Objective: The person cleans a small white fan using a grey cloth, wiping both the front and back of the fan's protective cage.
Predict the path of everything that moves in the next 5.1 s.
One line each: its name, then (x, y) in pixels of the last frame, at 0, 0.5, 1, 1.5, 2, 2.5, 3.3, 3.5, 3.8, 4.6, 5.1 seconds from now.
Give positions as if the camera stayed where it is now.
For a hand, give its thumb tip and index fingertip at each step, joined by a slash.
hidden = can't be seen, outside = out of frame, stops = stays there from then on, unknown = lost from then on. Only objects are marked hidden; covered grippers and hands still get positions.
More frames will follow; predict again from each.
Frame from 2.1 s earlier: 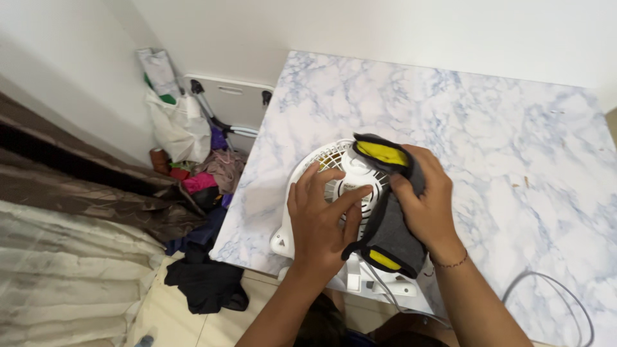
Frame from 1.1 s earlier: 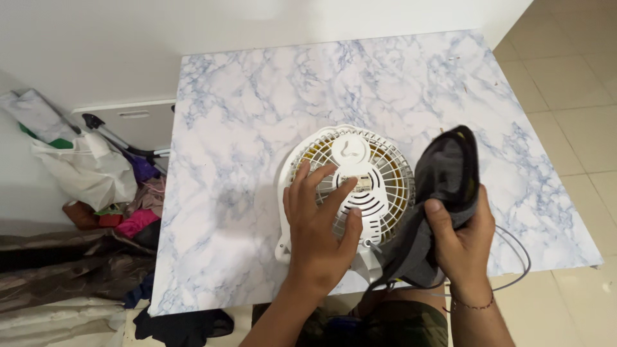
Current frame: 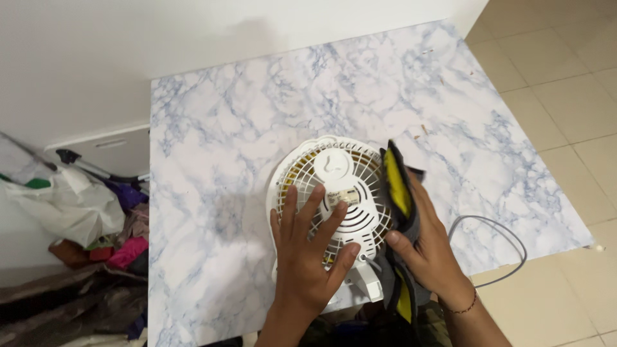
small white fan: (333, 202) (337, 212) (335, 206) (336, 206) (329, 210) (327, 212) (334, 214) (339, 219) (340, 220) (339, 225) (338, 232)
grey and yellow cloth: (403, 229) (384, 202) (382, 222) (375, 209) (355, 211) (368, 197) (394, 253) (387, 262) (396, 260) (420, 265) (410, 281)
left hand: (356, 248)/(345, 206) (354, 247)/(346, 210) (353, 245)/(341, 207) (344, 249)/(321, 211) (343, 259)/(331, 212) (355, 253)/(334, 215) (365, 244)/(337, 213) (370, 251)/(341, 215) (343, 269)/(339, 222) (325, 251)/(312, 219) (339, 291)/(312, 259)
right hand: (385, 233)/(398, 181) (364, 148)/(352, 133) (385, 210)/(391, 163) (339, 246)/(315, 201) (313, 172)/(313, 151) (365, 154)/(364, 151) (430, 254)/(394, 208) (404, 302)/(374, 259) (384, 300)/(387, 273) (391, 275)/(410, 263) (380, 303)/(398, 282)

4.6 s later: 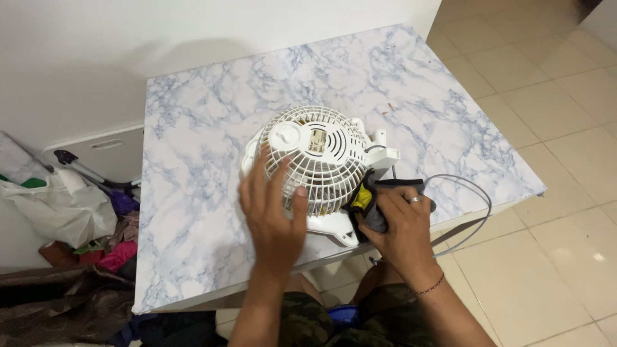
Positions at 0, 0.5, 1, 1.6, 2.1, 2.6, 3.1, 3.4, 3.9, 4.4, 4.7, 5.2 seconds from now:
small white fan: (308, 164) (309, 171) (315, 175) (308, 175) (306, 173) (314, 174) (314, 169) (314, 168) (313, 169) (316, 169) (311, 169) (311, 171)
grey and yellow cloth: (384, 202) (371, 206) (342, 195) (359, 184) (363, 171) (351, 175) (355, 185) (348, 178) (367, 180) (352, 185) (352, 177) (370, 179)
left hand: (298, 186)/(286, 161) (313, 224)/(288, 195) (297, 250)/(301, 239) (304, 196)/(321, 174) (320, 190)/(319, 176) (321, 194)/(321, 184) (321, 192)/(322, 171) (323, 191)/(321, 179) (321, 188)/(324, 167) (322, 192)/(320, 178) (322, 189)/(328, 171) (323, 191)/(326, 170)
right hand: (360, 216)/(375, 201) (349, 232)/(360, 205) (332, 240)/(328, 204) (363, 182)/(373, 145) (365, 174)/(377, 152) (345, 185)/(350, 153) (344, 207)/(355, 172) (335, 189)/(337, 147) (354, 189)/(372, 155) (331, 190)/(336, 149) (347, 166)/(349, 129) (367, 176)/(370, 150)

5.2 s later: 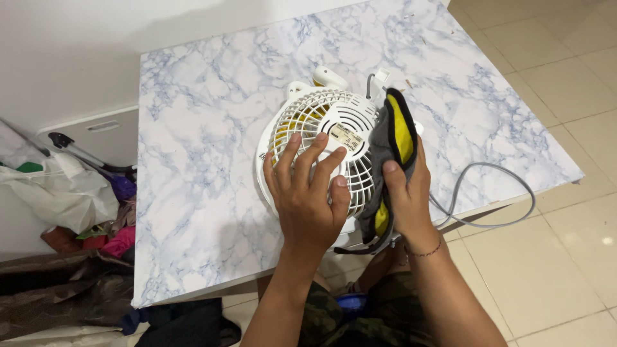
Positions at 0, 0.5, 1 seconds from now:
grey and yellow cloth: (391, 164) (381, 183) (373, 169)
right hand: (389, 160)/(392, 130) (381, 191)/(404, 144) (350, 178)/(353, 131)

